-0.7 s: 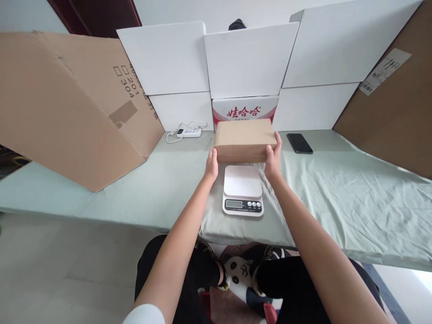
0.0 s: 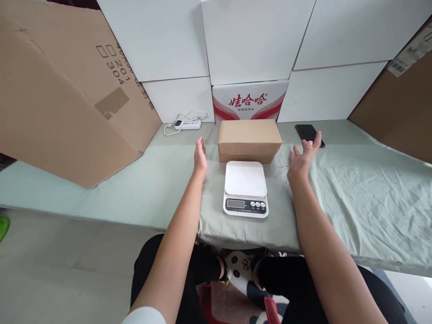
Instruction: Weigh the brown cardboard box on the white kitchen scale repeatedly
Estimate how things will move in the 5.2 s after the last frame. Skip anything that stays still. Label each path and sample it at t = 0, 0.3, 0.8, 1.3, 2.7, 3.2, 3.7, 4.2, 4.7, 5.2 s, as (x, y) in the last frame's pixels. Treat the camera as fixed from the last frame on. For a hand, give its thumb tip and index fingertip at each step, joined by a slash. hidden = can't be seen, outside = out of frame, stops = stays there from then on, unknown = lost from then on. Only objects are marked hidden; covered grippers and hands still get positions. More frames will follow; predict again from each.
small brown cardboard box: (248, 140) (248, 138) (247, 133) (251, 156) (251, 162) (250, 123) (246, 137) stops

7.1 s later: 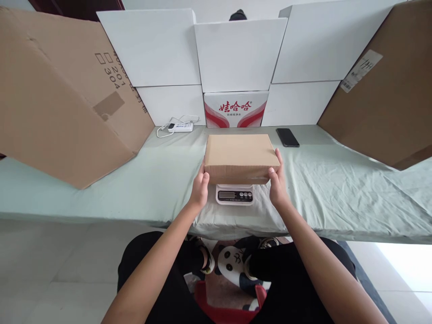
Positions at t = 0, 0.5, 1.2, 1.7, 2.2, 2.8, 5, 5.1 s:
small brown cardboard box: (241, 159) (241, 159) (242, 159) (242, 159) (241, 160) (242, 159) (237, 141) (237, 141)
left hand: (207, 170)/(215, 158) (206, 172)/(214, 159) (207, 171)/(215, 159) (204, 171)/(207, 156) (203, 171)/(208, 158) (206, 171)/(213, 159) (208, 140)/(217, 141) (208, 140)/(217, 141)
right hand: (269, 167)/(275, 148) (272, 166)/(274, 149) (272, 168)/(275, 150) (274, 168)/(277, 149) (273, 168)/(275, 151) (271, 169)/(276, 152) (262, 142)/(260, 134) (260, 142)/(259, 135)

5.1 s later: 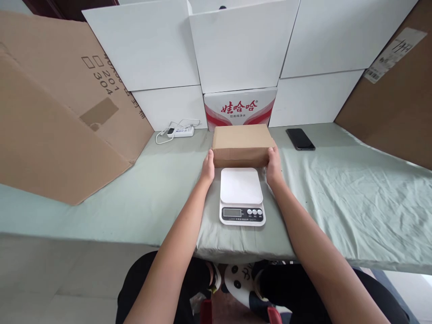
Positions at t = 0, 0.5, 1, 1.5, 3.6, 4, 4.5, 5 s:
small brown cardboard box: (242, 146) (248, 135) (246, 169) (246, 170) (242, 146) (242, 141) (246, 169) (247, 170)
left hand: (209, 147)/(219, 146) (206, 150)/(217, 139) (199, 188)/(214, 169) (199, 188)/(210, 168) (205, 149)/(211, 145) (210, 148)/(217, 145) (204, 185)/(213, 165) (204, 190)/(214, 170)
right hand: (269, 147)/(267, 138) (280, 146)/(288, 124) (281, 180)/(287, 157) (280, 185)/(286, 160) (270, 149)/(271, 136) (268, 148)/(274, 131) (282, 181)/(286, 157) (282, 186)/(287, 161)

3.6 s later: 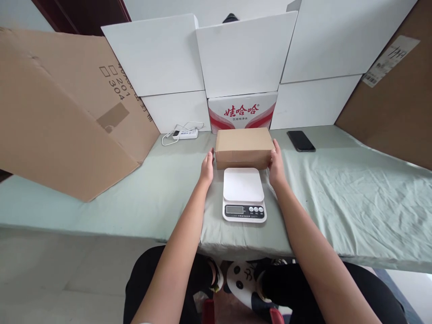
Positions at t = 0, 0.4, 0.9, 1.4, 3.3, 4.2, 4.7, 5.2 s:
small brown cardboard box: (244, 148) (244, 143) (248, 168) (249, 169) (248, 169) (245, 147) (244, 147) (247, 141)
left hand: (209, 149)/(214, 146) (214, 149)/(221, 146) (209, 182)/(217, 165) (209, 186)/(218, 169) (204, 184)/(217, 170) unknown
right hand: (271, 150)/(272, 138) (269, 148)/(275, 133) (282, 179)/(287, 157) (282, 184)/(287, 161) (289, 183)/(287, 161) (268, 150)/(271, 141) (269, 152)/(275, 140) (273, 150)/(280, 132)

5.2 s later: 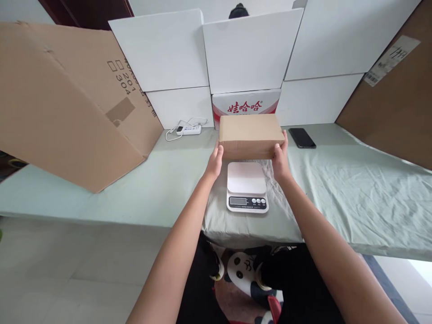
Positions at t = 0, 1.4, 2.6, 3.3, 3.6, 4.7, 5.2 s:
small brown cardboard box: (250, 137) (255, 163) (249, 134) (249, 142) (248, 135) (253, 162) (254, 163)
left hand: (220, 143)/(225, 137) (218, 182)/(219, 162) (216, 140)/(224, 136) unknown
right hand: (275, 145)/(283, 128) (282, 184)/(295, 159) (272, 143)/(279, 128) (270, 146)/(271, 136) (271, 142)/(271, 129) (280, 179)/(287, 156) (280, 179)/(285, 156)

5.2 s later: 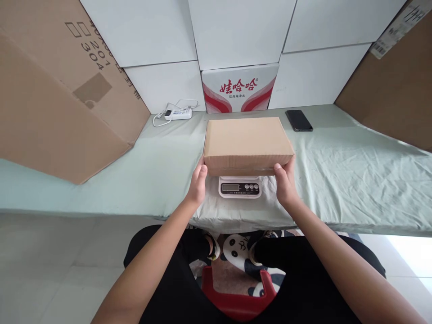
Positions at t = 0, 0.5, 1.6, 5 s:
small brown cardboard box: (248, 147) (247, 147) (238, 128) (244, 130)
right hand: (274, 162)/(280, 138) (277, 163)/(291, 138) (266, 127)/(269, 114) unknown

